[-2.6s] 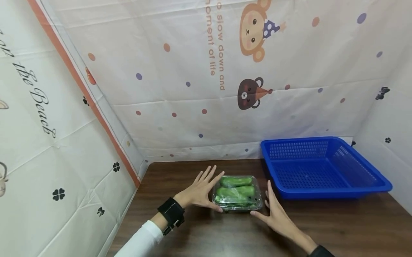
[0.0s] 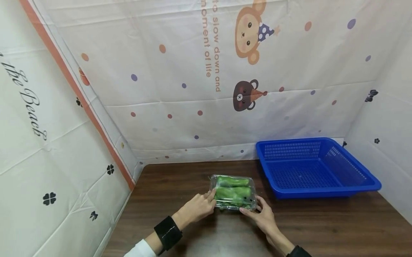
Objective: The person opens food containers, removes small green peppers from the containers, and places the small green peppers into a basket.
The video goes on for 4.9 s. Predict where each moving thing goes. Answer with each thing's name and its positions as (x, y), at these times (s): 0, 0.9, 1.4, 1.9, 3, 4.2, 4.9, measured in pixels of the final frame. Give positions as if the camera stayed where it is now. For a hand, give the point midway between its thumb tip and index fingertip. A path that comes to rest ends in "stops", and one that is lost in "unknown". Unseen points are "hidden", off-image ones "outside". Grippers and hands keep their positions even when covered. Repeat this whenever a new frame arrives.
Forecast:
left hand: (213, 207) (215, 191) (213, 197) (213, 198) stops
right hand: (249, 204) (248, 203) (250, 202) (252, 194) (255, 199) (255, 194) (253, 163)

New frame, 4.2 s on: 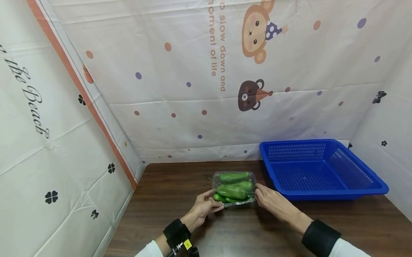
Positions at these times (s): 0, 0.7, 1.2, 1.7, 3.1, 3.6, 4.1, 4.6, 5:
green pepper with long stem: (233, 177) (233, 177) (233, 177) (233, 177) (229, 182) (229, 182) (229, 182) (232, 174) (245, 156)
right hand: (260, 196) (258, 165) (259, 162) (260, 162) (226, 181) (229, 182) (229, 183) (235, 176) (248, 158)

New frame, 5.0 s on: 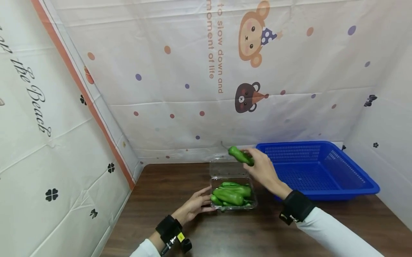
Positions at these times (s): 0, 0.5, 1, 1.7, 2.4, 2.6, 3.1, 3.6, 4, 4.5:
green pepper with long stem: (241, 156) (262, 137) (272, 138) (278, 167) (276, 179) stops
right hand: (245, 158) (265, 139) (276, 139) (280, 164) (278, 176) (279, 179) (277, 176) (268, 151) (249, 146) (232, 166)

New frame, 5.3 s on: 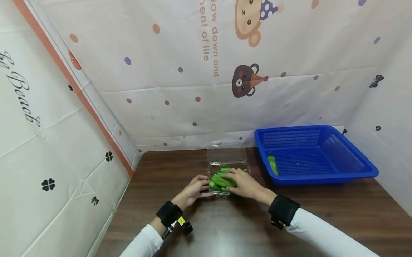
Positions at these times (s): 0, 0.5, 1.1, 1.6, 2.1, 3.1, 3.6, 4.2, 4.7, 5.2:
tapered green pepper: (225, 182) (225, 182) (225, 173) (231, 151) (242, 134) (272, 118) (289, 125) (287, 145) (283, 157) (282, 163)
right hand: (226, 184) (226, 184) (227, 176) (233, 154) (244, 136) (275, 119) (294, 127) (291, 146) (286, 158) (286, 162)

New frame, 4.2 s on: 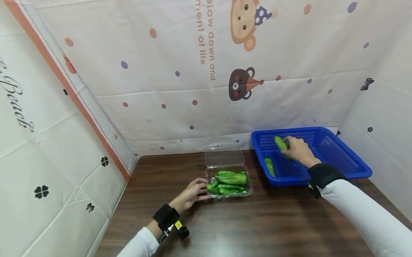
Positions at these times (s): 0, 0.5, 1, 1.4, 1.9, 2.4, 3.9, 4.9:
tapered green pepper: (283, 146) (279, 159) (278, 164) (278, 165) (285, 165) stops
thick green pepper: (232, 178) (232, 178) (232, 178) (232, 178) (232, 178) (232, 178) (227, 180) (230, 154)
right hand: (286, 147) (282, 160) (282, 164) (282, 164) (276, 135) (249, 132) (232, 182) (233, 157)

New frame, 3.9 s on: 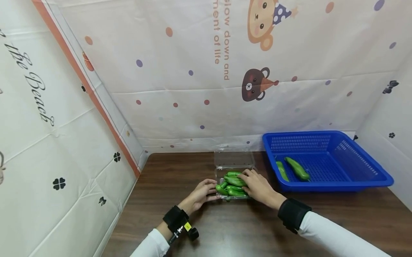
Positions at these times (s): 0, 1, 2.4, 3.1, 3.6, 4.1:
thick green pepper: (237, 181) (241, 156) (316, 122) (314, 159) (310, 169) (310, 170)
right hand: (242, 184) (245, 159) (317, 126) (317, 161) (315, 170) (316, 167)

